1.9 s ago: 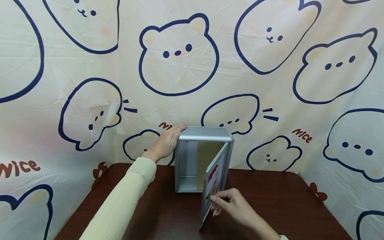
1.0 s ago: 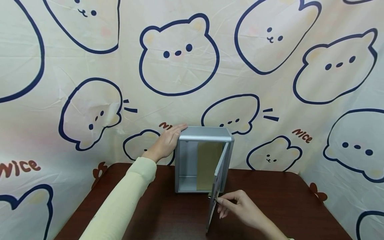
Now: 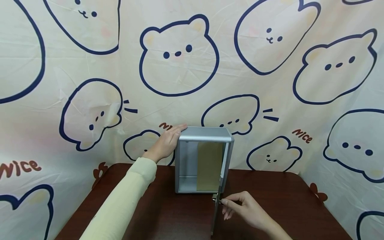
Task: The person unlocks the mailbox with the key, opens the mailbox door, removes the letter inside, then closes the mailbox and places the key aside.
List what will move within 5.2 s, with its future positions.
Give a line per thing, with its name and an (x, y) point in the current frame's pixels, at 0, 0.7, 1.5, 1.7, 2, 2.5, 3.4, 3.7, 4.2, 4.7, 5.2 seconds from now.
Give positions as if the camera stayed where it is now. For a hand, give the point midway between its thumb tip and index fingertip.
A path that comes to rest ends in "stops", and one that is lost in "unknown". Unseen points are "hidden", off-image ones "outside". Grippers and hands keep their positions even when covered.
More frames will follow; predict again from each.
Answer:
silver mailbox door with printed front: (221, 185) (223, 186) (226, 186) (227, 186) (229, 186) (229, 186) stops
small mailbox key: (221, 201) (226, 202) (232, 202) (234, 202) (236, 202) (238, 203) hidden hidden hidden hidden hidden
right hand: (218, 205) (223, 206) (228, 205) (229, 205) (231, 205) (231, 203) (237, 193) (229, 190) (233, 192) stops

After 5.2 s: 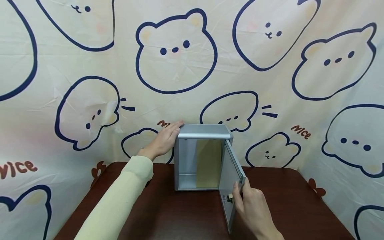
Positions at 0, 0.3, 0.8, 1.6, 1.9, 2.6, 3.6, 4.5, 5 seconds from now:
brown paper envelope: (208, 163) (208, 163) (208, 163) (208, 163) (208, 163) (209, 163) (207, 163) (207, 169) (207, 176)
left hand: (177, 125) (173, 121) (188, 140) (194, 155) (194, 157) (196, 161) (193, 160) (194, 168) (194, 172)

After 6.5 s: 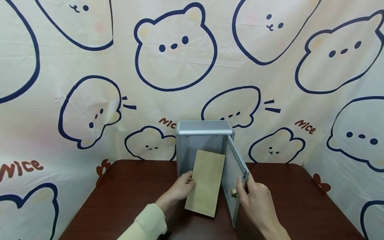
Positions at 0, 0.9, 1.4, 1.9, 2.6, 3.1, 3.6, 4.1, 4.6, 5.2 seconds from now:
brown paper envelope: (205, 183) (194, 193) (194, 201) (195, 209) (198, 217) stops
left hand: (194, 178) (181, 184) (184, 189) (191, 194) (192, 203) (192, 204) (192, 204) (192, 205) (194, 189) (191, 167)

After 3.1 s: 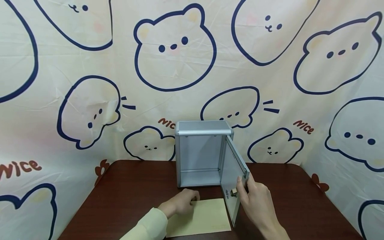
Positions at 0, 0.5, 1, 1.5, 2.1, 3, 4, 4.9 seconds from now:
left hand: (192, 204) (192, 204) (192, 205) (193, 189) (191, 167) (179, 122) stops

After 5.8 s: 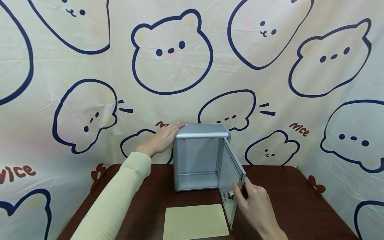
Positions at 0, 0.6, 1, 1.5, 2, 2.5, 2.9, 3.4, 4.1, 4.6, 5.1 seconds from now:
silver mailbox door with printed front: (230, 181) (229, 181) (229, 181) (229, 181) (229, 181) (227, 181) (226, 181) (226, 181) (221, 181) (218, 180) (214, 179)
small mailbox key: hidden hidden hidden (240, 196) (240, 196) (236, 195) (235, 195) (234, 196) (222, 195) (218, 194) (212, 193)
right hand: (230, 180) (229, 187) (230, 189) (241, 186) (236, 188) (231, 192) (228, 193) (227, 197) (218, 198) (213, 198) (208, 197)

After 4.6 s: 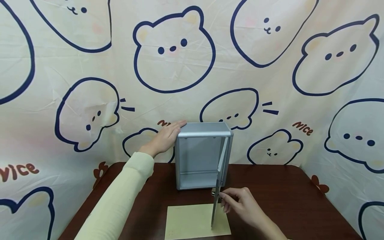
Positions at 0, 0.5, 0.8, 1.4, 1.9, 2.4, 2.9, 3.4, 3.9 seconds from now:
silver mailbox door with printed front: (220, 179) (216, 179) (214, 178) (210, 176) (208, 175) (206, 173) (205, 170) (204, 167) (203, 165)
small mailbox key: (220, 194) (214, 193) (210, 191) (202, 187) (198, 185) (195, 181) (192, 178) (189, 173) (188, 170)
right hand: (215, 198) (210, 196) (205, 196) (197, 191) (193, 189) (190, 187) (188, 185) (184, 180) (183, 177)

